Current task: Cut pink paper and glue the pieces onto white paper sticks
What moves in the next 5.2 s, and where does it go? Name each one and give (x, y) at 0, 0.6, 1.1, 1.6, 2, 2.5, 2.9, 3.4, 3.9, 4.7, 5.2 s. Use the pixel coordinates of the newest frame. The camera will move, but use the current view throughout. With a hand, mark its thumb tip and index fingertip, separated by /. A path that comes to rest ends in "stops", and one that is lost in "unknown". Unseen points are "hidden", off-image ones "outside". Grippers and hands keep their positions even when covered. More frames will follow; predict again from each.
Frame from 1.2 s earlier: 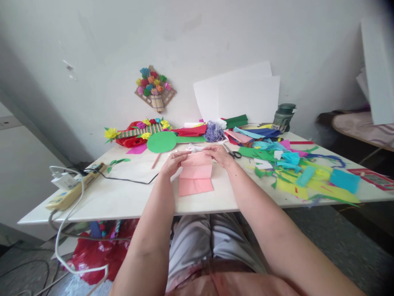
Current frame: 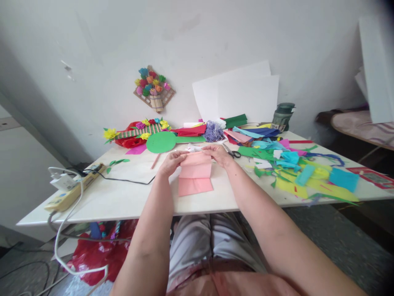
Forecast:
left hand: (187, 157)/(190, 153) (185, 156)/(187, 151) (184, 157)/(185, 152) (184, 156)/(185, 152) (183, 156)/(184, 153) (185, 154)/(186, 154) (186, 154)/(186, 151) (185, 155)/(186, 151) (185, 154)/(186, 151) (183, 154)/(182, 146) (183, 154)/(182, 146)

